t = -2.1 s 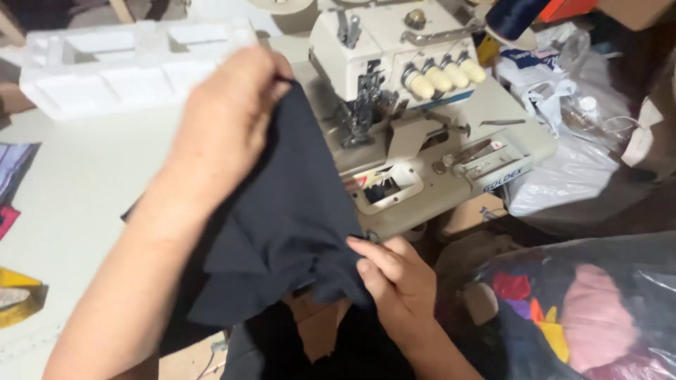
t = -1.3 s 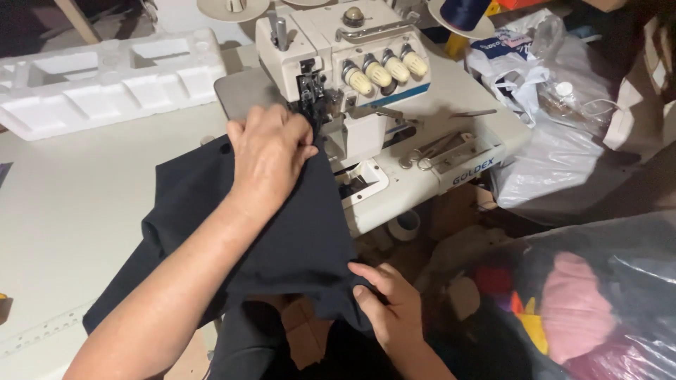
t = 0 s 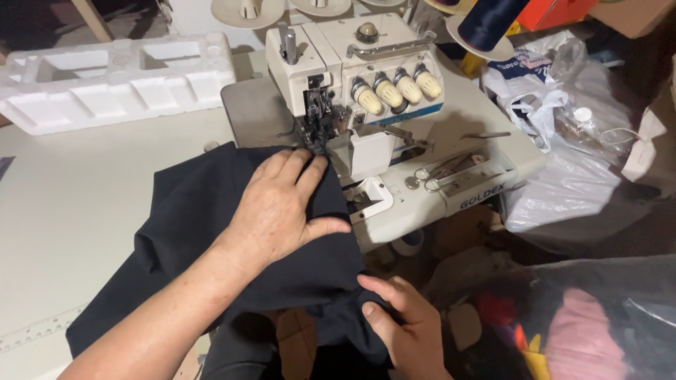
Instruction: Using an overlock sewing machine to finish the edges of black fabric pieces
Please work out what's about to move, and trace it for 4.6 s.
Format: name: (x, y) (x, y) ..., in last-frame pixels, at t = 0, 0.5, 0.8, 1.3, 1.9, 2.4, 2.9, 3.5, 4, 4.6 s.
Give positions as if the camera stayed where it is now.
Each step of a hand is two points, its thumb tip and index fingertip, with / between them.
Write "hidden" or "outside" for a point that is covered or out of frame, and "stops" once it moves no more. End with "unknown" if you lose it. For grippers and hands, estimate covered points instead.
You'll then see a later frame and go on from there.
black fabric garment: (211, 232) (208, 217) (247, 245) (249, 206) (227, 197) (232, 191) (228, 190) (225, 191) (234, 165) (243, 195)
left hand: (349, 230)/(322, 158) (339, 232)/(314, 158) (323, 204)/(296, 141) (301, 149)/(283, 111) (314, 159)/(287, 145) (311, 214)/(314, 212) (308, 213)/(310, 216) (295, 207)/(331, 193) (293, 196)/(320, 188) (263, 151)/(304, 153)
right hand: (367, 304)/(360, 279) (366, 293)/(358, 268) (360, 272)/(357, 248) (346, 222)/(344, 196) (336, 193)/(344, 188) (329, 211)/(349, 212) (340, 232)/(347, 210) (354, 234)/(341, 236) (353, 220)/(372, 247) (335, 195)/(354, 220)

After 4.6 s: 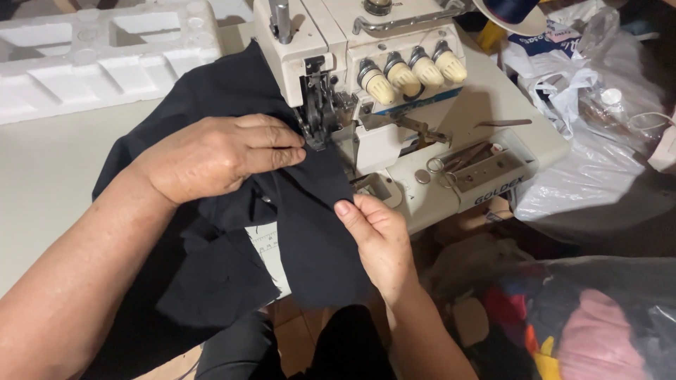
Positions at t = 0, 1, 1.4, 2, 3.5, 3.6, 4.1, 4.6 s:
black fabric garment: (232, 206) (203, 199) (191, 186) (192, 220) (191, 216) (193, 215) (190, 213) (189, 199)
left hand: (255, 152)/(303, 155) (165, 103)/(170, 93) (303, 245)/(305, 211) (354, 303)/(357, 284) (347, 348)/(359, 324) (348, 348)/(363, 321) (367, 325)/(373, 302) (350, 268)/(356, 249)
right hand: (340, 203)/(362, 232) (357, 248)/(349, 244) (361, 261)/(359, 264) (359, 296)/(350, 259) (373, 282)/(358, 264) (366, 281)/(357, 263) (368, 287)/(378, 236) (361, 237)/(375, 197)

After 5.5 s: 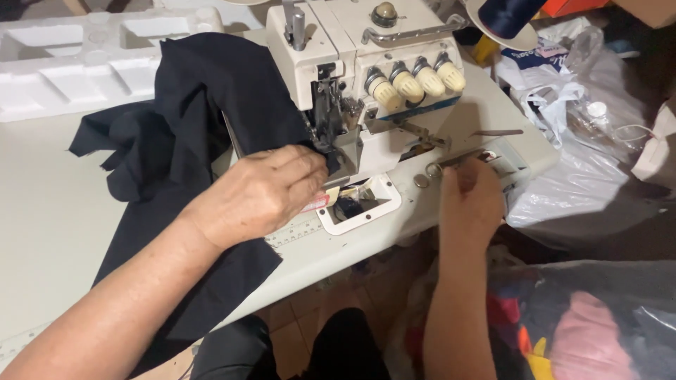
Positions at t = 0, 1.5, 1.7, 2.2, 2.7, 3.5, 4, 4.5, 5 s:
black fabric garment: (190, 169) (166, 197) (142, 198) (127, 203) (133, 212) (172, 216) (161, 183) (172, 183) (163, 185)
metal scissors: (456, 164) (497, 177) (517, 194) (306, 180) (501, 182) (457, 167) stops
left hand: (326, 191)/(322, 180) (232, 123)/(208, 111) (216, 132)/(191, 126) (215, 141)/(178, 147) (245, 160)/(219, 160) (283, 161)/(280, 142) (286, 184)/(290, 156) (333, 236)/(303, 198) (293, 182)/(294, 172)
right hand: (449, 170)/(468, 163) (499, 181)/(512, 172) (490, 220)/(489, 210) (302, 191)/(290, 210) (443, 181)/(474, 182) (366, 221)/(372, 213) (326, 192)/(319, 183) (335, 191)/(347, 187) (324, 196)/(323, 193)

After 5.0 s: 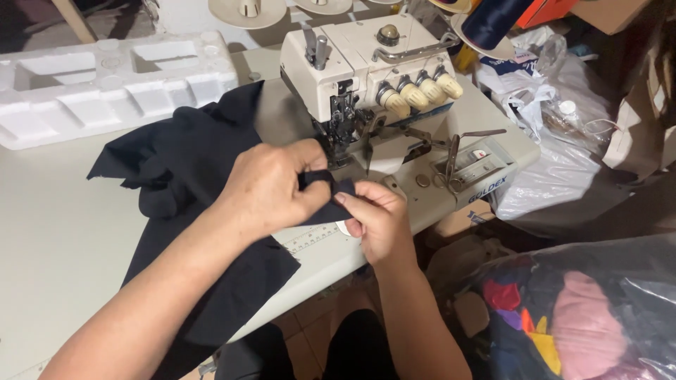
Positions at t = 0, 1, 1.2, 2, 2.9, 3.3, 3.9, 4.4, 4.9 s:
black fabric garment: (201, 195) (205, 181) (200, 171) (208, 163) (209, 162) (206, 165) (199, 168) (195, 165) (189, 162)
left hand: (319, 184)/(318, 176) (317, 160)/(327, 162) (303, 157)/(312, 163) (321, 176)/(322, 139) (316, 174)/(326, 151) (320, 166)/(322, 150) (320, 176)/(302, 155) (281, 179)/(287, 139) (289, 189)/(306, 161)
right hand: (342, 197)/(341, 195) (332, 202)/(340, 179) (334, 201)/(345, 177) (322, 193)/(350, 165) (350, 187)/(354, 178) (347, 176)/(352, 168) (343, 169)/(347, 170) (337, 173)/(340, 169) (341, 173)/(345, 173)

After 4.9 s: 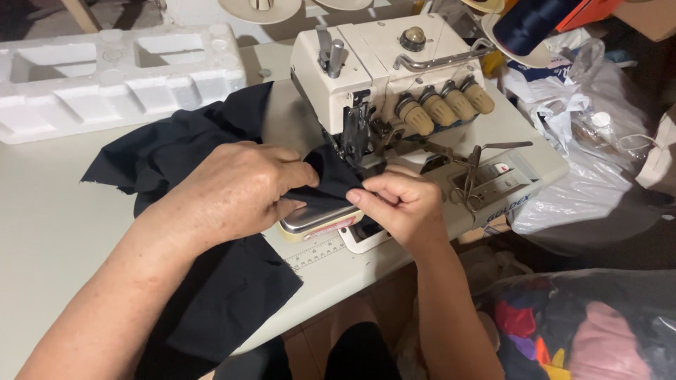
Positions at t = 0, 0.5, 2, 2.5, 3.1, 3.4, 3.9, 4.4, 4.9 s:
black fabric garment: (185, 179) (183, 180) (186, 181) (194, 193) (195, 193) (195, 194) (194, 194) (200, 196) (195, 198)
left hand: (294, 211)/(314, 181) (324, 231)/(319, 178) (299, 214)/(292, 221) (327, 195)/(311, 134) (335, 203)/(310, 216) (326, 216)/(305, 217) (338, 198)/(317, 213) (335, 197)/(310, 217) (334, 199)/(314, 212)
right hand: (353, 196)/(357, 196) (359, 183)/(393, 200) (362, 181)/(375, 196) (360, 178)/(369, 194) (354, 185)/(350, 188) (358, 191)/(356, 192) (361, 184)/(359, 185) (373, 177)/(371, 176) (427, 197)/(422, 186)

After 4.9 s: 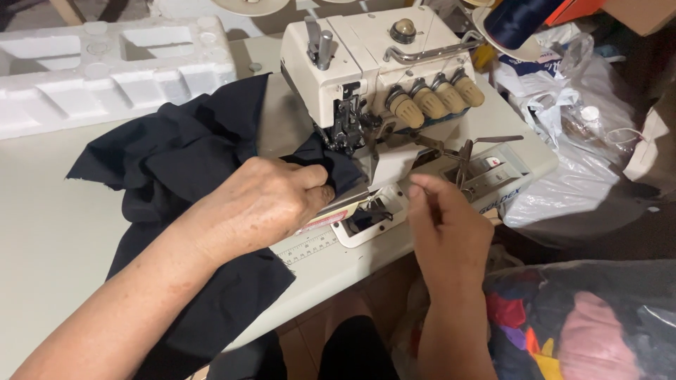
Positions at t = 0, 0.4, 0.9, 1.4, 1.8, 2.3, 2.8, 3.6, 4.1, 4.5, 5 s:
black fabric garment: (185, 190) (185, 190) (187, 189) (191, 189) (188, 191) (195, 195) (189, 193) (173, 193) (190, 228) (180, 238) (136, 249)
metal scissors: (463, 171) (463, 171) (463, 171) (463, 171) (463, 171) (463, 171) (463, 171) (465, 168) (425, 273) (246, 254) (403, 289)
left hand: (326, 191)/(307, 204) (328, 194)/(305, 209) (341, 208)/(350, 163) (334, 203)/(336, 169) (334, 201)/(334, 167) (339, 192)/(334, 189) (332, 185)/(318, 189) (293, 154)/(282, 151) (200, 118)/(228, 142) (210, 115)/(226, 153) (223, 126)/(215, 121)
right hand: (419, 188)/(415, 178) (345, 170)/(344, 166) (352, 204)/(350, 192) (354, 202)/(354, 188) (355, 194)/(356, 181) (366, 178)/(362, 172) (450, 191)/(459, 188) (464, 171)/(472, 169) (399, 288)/(412, 243) (301, 202)/(274, 229) (393, 248)/(406, 228)

